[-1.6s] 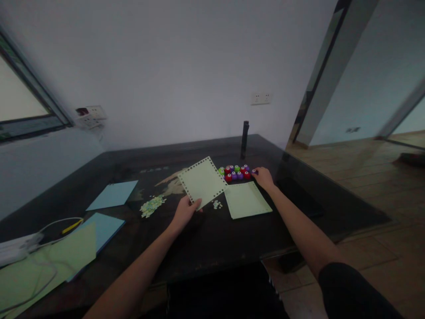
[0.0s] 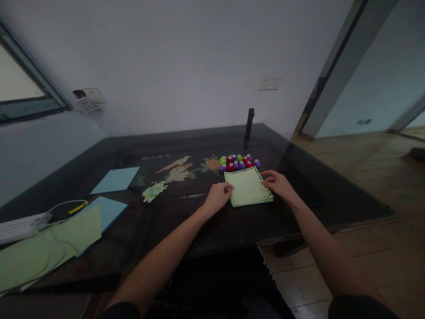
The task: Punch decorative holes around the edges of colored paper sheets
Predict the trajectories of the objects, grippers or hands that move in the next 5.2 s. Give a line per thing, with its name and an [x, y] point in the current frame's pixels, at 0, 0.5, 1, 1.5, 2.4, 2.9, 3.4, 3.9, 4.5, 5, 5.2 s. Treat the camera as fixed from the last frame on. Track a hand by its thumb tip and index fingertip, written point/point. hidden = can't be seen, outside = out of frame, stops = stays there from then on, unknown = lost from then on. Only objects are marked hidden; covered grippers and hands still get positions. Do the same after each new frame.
left hand: [230, 192]/[235, 190] [231, 192]/[234, 186] [229, 183]/[229, 176] [230, 183]/[229, 176] [195, 182]/[191, 190] [199, 184]/[196, 192] [200, 185]/[198, 192] [201, 186]/[199, 193] [202, 187]/[200, 194] [210, 193]/[214, 192] [230, 199]/[236, 195]
right hand: [261, 182]/[260, 176] [261, 184]/[261, 177] [264, 181]/[262, 178] [263, 181]/[262, 180] [255, 166]/[261, 174] [257, 169]/[263, 178] [255, 171]/[263, 179] [253, 172]/[263, 180] [253, 172]/[260, 181] [253, 173]/[253, 176] [253, 167]/[253, 169]

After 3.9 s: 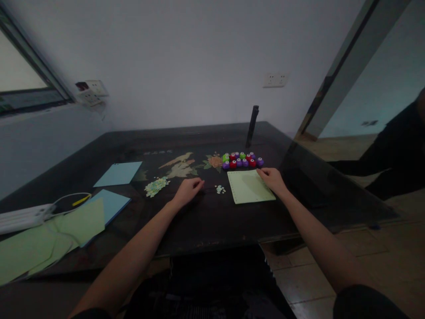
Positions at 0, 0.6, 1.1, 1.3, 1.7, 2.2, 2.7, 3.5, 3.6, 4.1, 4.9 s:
green paper sheet with punched border: [250, 186] [250, 186] [250, 186] [250, 186] [250, 186] [251, 184] [256, 182] [230, 193] [229, 193] [226, 198] [226, 199]
stack of green paper sheets: [251, 189] [251, 189] [251, 189] [251, 189] [251, 189] [252, 186] [256, 184] [231, 191] [229, 192] [227, 197] [226, 199]
left hand: [204, 182]/[202, 190] [205, 184]/[203, 191] [213, 190]/[217, 189] [233, 196]/[239, 193] [262, 208]/[263, 192] [263, 210]/[263, 192] [246, 187]/[240, 164] [211, 198]/[208, 190] [210, 200]/[205, 191] [209, 204]/[206, 197] [211, 208]/[207, 203]
right hand: [257, 170]/[266, 178] [256, 170]/[263, 180] [256, 172]/[256, 175] [257, 165]/[256, 167] [252, 167]/[252, 168] [247, 169]/[252, 171] [258, 169]/[260, 165] [243, 189]/[243, 182] [240, 191]/[241, 182] [237, 199]/[238, 189] [236, 207]/[235, 194]

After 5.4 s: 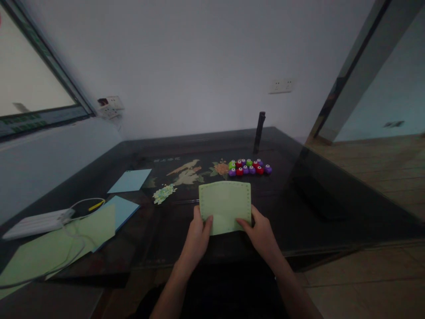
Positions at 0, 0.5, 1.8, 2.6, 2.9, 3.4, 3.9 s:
green paper sheet with punched border: [225, 206] [196, 202] [198, 209] stops
stack of green paper sheets: [225, 207] [196, 204] [199, 211] stops
bunch of colorful craft punches: [248, 167] [248, 167] [245, 168] [233, 163] [219, 167] [203, 172] [207, 175]
left hand: [210, 215]/[207, 209] [184, 209]/[180, 200] [223, 173]/[227, 169] [233, 166]/[234, 161] [219, 168]/[219, 163] [201, 168]/[203, 165] [213, 163]/[218, 161]
right hand: [238, 217]/[239, 208] [217, 218]/[213, 203] [260, 162]/[259, 157] [233, 164]/[231, 162] [220, 166]/[218, 163] [205, 169]/[203, 167] [212, 170]/[212, 168]

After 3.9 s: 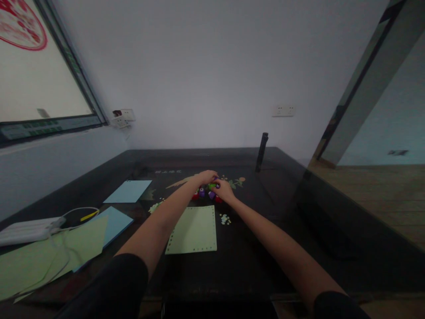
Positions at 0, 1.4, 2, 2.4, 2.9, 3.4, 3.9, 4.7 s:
left hand: [214, 179]/[219, 178] [202, 184]/[206, 179] [212, 197]/[212, 192] [211, 200]/[211, 194] [206, 197]/[207, 193] [203, 199]/[204, 192] [207, 201]/[210, 195] [201, 185]/[204, 182]
right hand: [213, 187]/[213, 184] [208, 185]/[210, 182] [217, 183]/[215, 184] [219, 183]/[216, 184] [218, 184]/[216, 186] [218, 183]/[216, 183] [219, 183]/[217, 183] [205, 187]/[203, 181]

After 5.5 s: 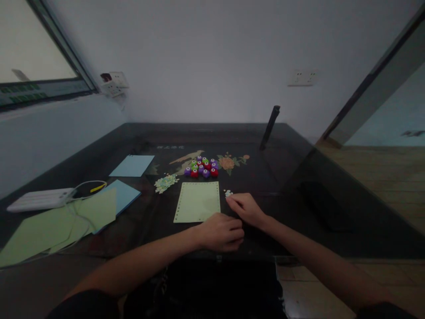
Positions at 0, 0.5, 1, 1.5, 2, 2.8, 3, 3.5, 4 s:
left hand: [239, 238]/[236, 237] [208, 226]/[211, 223] [195, 217]/[199, 216] [237, 244]/[227, 244] [237, 239]/[226, 241] [237, 243]/[228, 243] [237, 243]/[229, 243] [236, 243]/[228, 244] [190, 183]/[193, 178]
right hand: [227, 199]/[236, 209] [228, 208]/[239, 216] [228, 208]/[239, 216] [229, 215]/[239, 224] [227, 214]/[236, 224] [226, 214]/[236, 223] [226, 214]/[236, 223] [227, 215]/[237, 225] [215, 183]/[216, 180]

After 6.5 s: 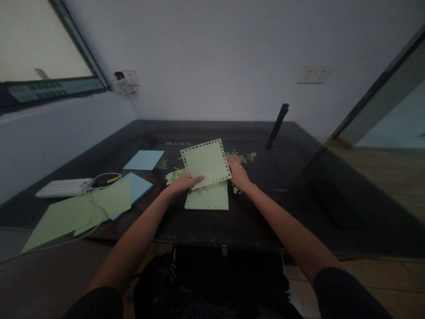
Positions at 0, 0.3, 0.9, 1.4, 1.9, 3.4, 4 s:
green paper sheet with punched border: [206, 164] [204, 163] [197, 153] [219, 148] [224, 152] [227, 152] [231, 153]
red craft punch: hidden hidden [221, 164] [245, 168] [242, 171] stops
left hand: [202, 178]/[204, 176] [203, 177]/[203, 173] [202, 172]/[201, 168] [231, 167]/[228, 161] [232, 172]/[229, 169] [234, 174]/[233, 170] [235, 175]/[234, 173]
right hand: [225, 169]/[222, 168] [222, 169]/[219, 165] [220, 170]/[221, 164] [238, 170]/[240, 163] [243, 172]/[242, 168] [239, 175]/[241, 172] [240, 174]/[242, 174]

